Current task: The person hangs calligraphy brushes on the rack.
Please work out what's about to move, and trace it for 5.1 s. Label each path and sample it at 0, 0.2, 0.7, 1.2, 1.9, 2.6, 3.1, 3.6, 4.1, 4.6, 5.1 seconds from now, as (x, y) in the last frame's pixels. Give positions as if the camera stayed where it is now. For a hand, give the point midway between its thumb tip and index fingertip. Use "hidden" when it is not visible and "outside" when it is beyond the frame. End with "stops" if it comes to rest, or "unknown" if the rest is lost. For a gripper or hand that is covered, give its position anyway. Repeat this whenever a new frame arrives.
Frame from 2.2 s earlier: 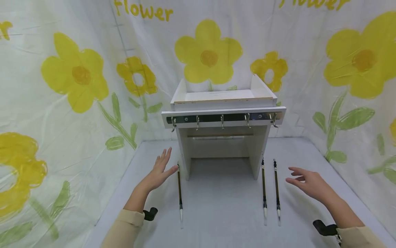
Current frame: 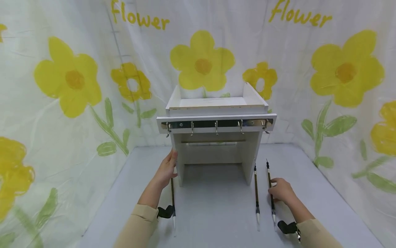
brown calligraphy brush: (271, 192) (270, 188) (272, 178) (273, 165) (262, 168) (250, 177) (248, 175) (243, 165) (238, 162) stops
right hand: (270, 187) (267, 182) (267, 172) (267, 162) (255, 166) (242, 173) (240, 170) (235, 168) (240, 170) (255, 175) (255, 189)

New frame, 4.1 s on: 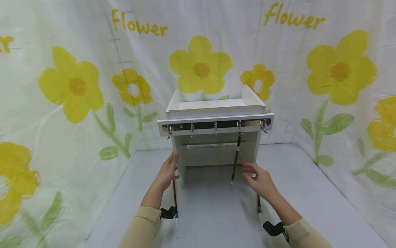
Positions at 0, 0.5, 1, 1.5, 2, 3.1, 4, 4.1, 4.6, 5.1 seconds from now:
brown calligraphy brush: (259, 197) (259, 197) (257, 194) (260, 193) (261, 184) (262, 168) (235, 173) (234, 174) (228, 179) (226, 179)
right hand: (240, 170) (256, 175) (256, 189) (261, 189) (259, 182) (258, 170) (231, 177) (229, 178) (223, 182) (221, 180)

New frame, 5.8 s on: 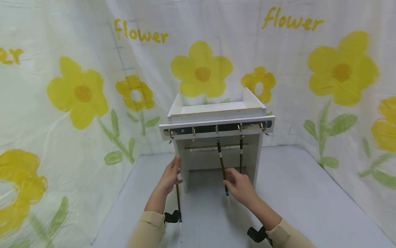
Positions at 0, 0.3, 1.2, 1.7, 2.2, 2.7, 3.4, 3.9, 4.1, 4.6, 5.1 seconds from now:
brown calligraphy brush: (179, 203) (179, 203) (179, 203) (179, 203) (179, 203) (179, 203) (178, 204) (175, 204) (174, 203) (171, 196) (172, 183)
left hand: (176, 156) (176, 156) (176, 156) (176, 156) (173, 160) (171, 184) (175, 195) (171, 196) (170, 194) (166, 184) (168, 177)
right hand: (221, 177) (229, 175) (259, 145) (256, 150) stops

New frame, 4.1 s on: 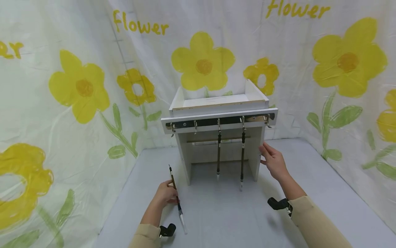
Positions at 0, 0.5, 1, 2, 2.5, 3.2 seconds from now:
brown calligraphy brush: (176, 196) (174, 189) (174, 177) (194, 173) (195, 172) (199, 167)
left hand: (173, 187) (169, 178) (171, 171) (192, 168) (193, 165) (196, 164)

